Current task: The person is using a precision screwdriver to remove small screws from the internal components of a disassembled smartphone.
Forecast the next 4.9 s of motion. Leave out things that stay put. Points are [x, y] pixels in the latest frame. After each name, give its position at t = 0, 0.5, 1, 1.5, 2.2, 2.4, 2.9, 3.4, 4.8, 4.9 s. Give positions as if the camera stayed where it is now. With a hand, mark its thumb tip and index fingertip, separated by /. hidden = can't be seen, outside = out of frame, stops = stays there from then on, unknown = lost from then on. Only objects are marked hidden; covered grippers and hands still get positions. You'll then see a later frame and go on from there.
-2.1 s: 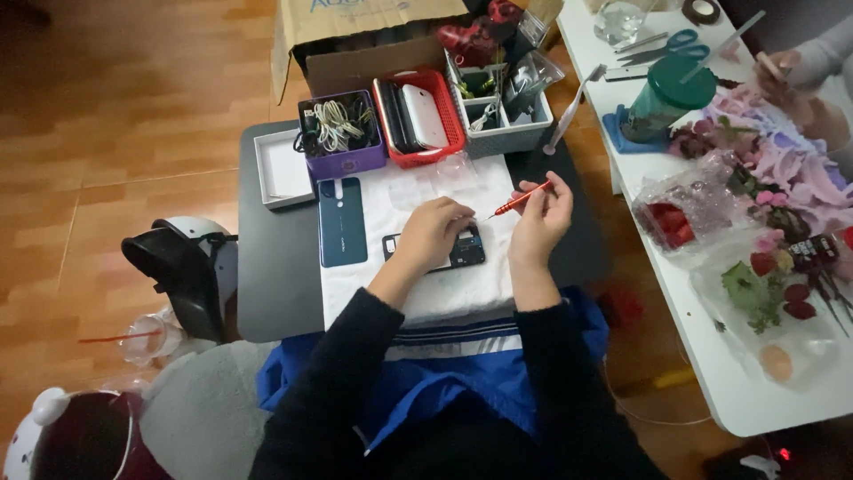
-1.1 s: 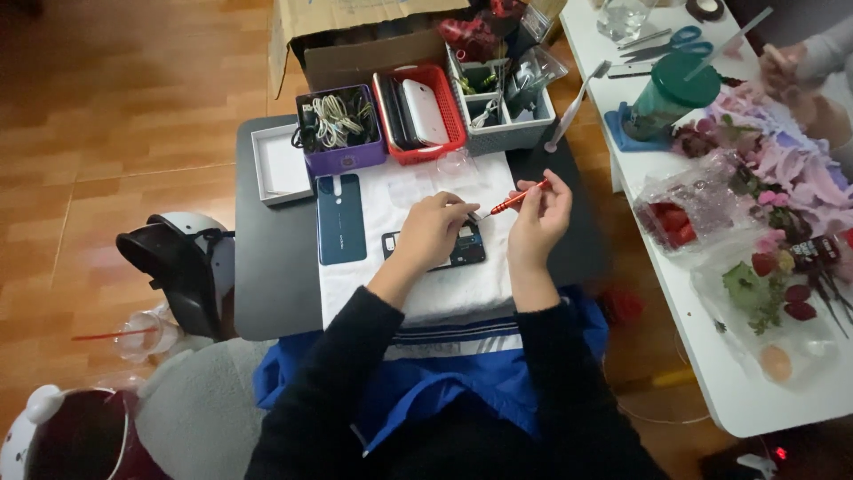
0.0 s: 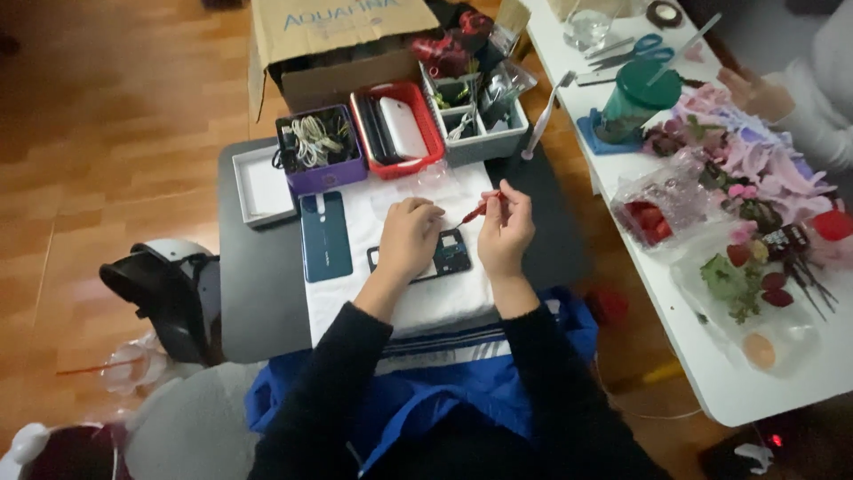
red precision screwdriver: [482, 208] [480, 211] [479, 211] [478, 213] [476, 213] [478, 213] [471, 215] [465, 214] stops
right hand: [495, 195]/[501, 184] [494, 201]/[498, 188] [493, 201]/[497, 188] [492, 201]/[495, 188] [490, 202]/[493, 189] [489, 203]/[492, 191] [481, 203]/[484, 192] [459, 200]/[467, 190] [462, 190]/[468, 193] [462, 191]/[468, 192]

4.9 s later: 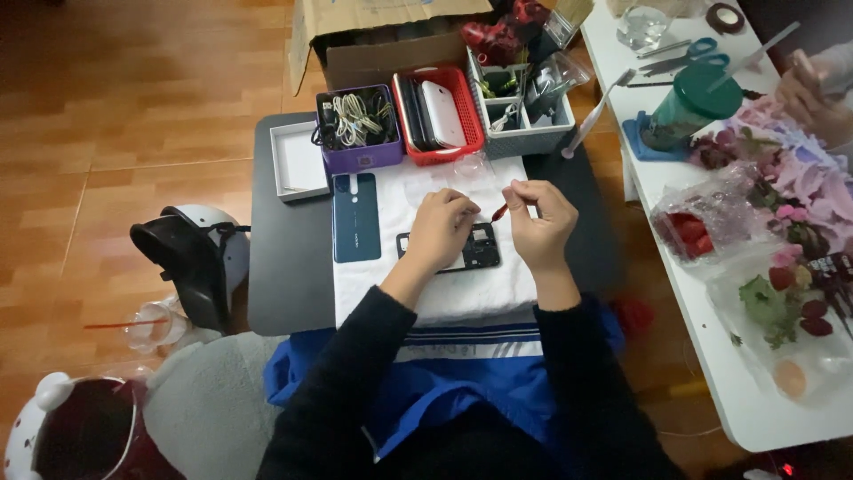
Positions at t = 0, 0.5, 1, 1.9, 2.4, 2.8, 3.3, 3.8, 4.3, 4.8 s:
right hand: [504, 185]/[510, 187] [511, 184]/[517, 188] [511, 184]/[518, 189] [508, 185]/[515, 190] [496, 187]/[488, 184] [517, 189]/[509, 179] [508, 193]/[504, 176] [493, 197]/[495, 184] [490, 196]/[500, 181] [501, 192]/[497, 181]

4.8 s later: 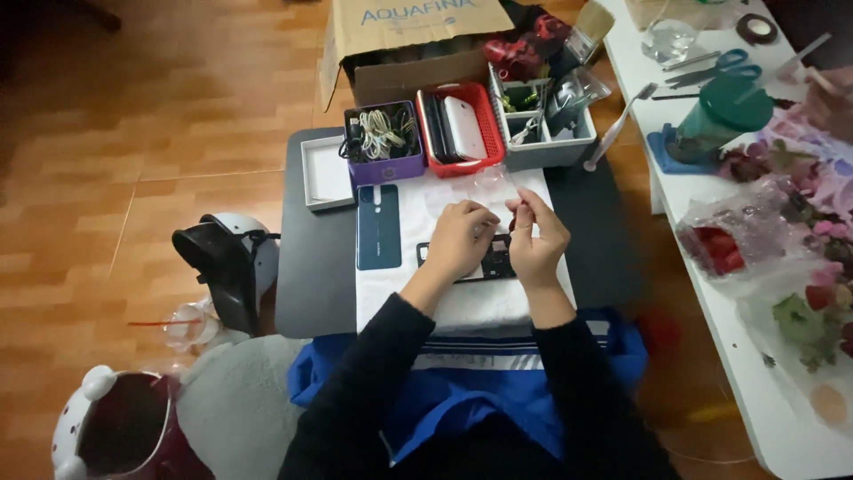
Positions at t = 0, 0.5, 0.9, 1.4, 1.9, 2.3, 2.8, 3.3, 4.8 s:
right hand: [519, 204]/[515, 193] [523, 204]/[519, 190] [516, 205]/[516, 193] [516, 208]/[519, 191] [517, 211]/[522, 190] [518, 205]/[518, 188] [502, 210]/[515, 193] [500, 211]/[513, 193] [515, 209]/[529, 191]

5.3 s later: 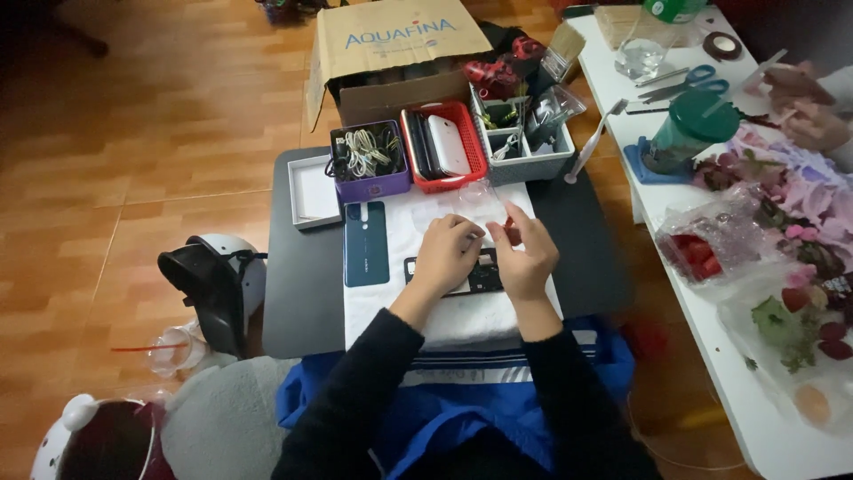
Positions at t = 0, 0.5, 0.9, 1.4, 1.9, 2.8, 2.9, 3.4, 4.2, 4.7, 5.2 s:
red precision screwdriver: [510, 231] [512, 230] [509, 232] [542, 227] [540, 230] [521, 228] [524, 227] [530, 225] [512, 228] [504, 229] [495, 232]
left hand: [478, 241]/[481, 236] [477, 243]/[482, 235] [478, 247]/[484, 230] [484, 242]/[489, 237] [474, 238]/[480, 233] [473, 240]/[481, 234] [477, 240]/[485, 233] [493, 255]/[491, 249] [459, 245]/[466, 231] stops
right hand: [490, 223]/[509, 203] [495, 220]/[508, 202] [495, 223]/[507, 205] [544, 212]/[571, 200] [546, 213]/[568, 199] [530, 214]/[545, 200] [531, 213]/[549, 199] [543, 212]/[559, 201] [516, 217]/[529, 205] [504, 218]/[516, 205] [495, 223]/[505, 207]

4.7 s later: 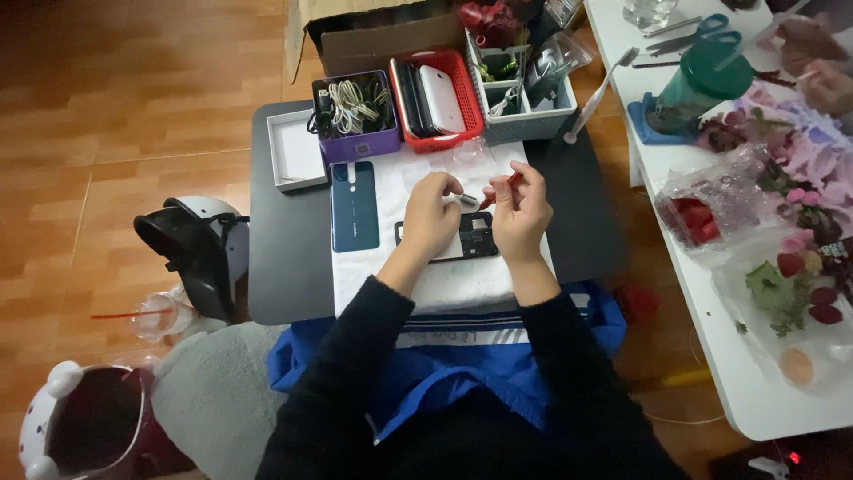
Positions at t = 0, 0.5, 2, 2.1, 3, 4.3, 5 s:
red precision screwdriver: [500, 191] [491, 194] [487, 189] [485, 183] [487, 188] [482, 185] [485, 193]
right hand: [500, 179]/[513, 165] [491, 184]/[502, 167] [462, 187]/[470, 163] [464, 184]/[469, 159] [465, 190]/[471, 170] [476, 187]/[482, 163] [492, 183]/[492, 161]

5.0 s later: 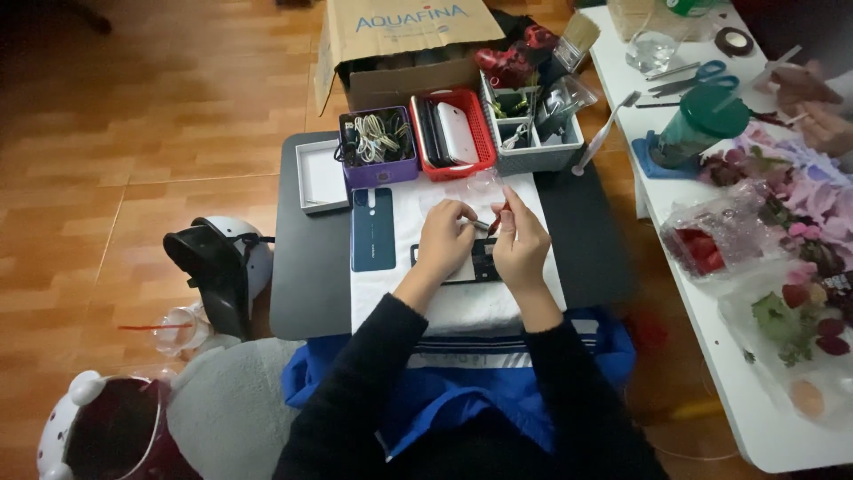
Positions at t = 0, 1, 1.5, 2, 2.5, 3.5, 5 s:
red precision screwdriver: [498, 219] [499, 221] [501, 225] [501, 228] [507, 219] [518, 217] [538, 224]
left hand: [470, 225]/[475, 218] [470, 226]/[475, 221] [472, 226]/[475, 223] [473, 226]/[477, 223] [473, 227]/[477, 223] [473, 229]/[481, 221] [482, 242]/[480, 236]
right hand: [505, 209]/[505, 189] [484, 219]/[496, 200] [487, 222]/[496, 206] [495, 224]/[500, 207] [499, 215]/[511, 196] [517, 212]/[541, 186] [537, 215]/[555, 192]

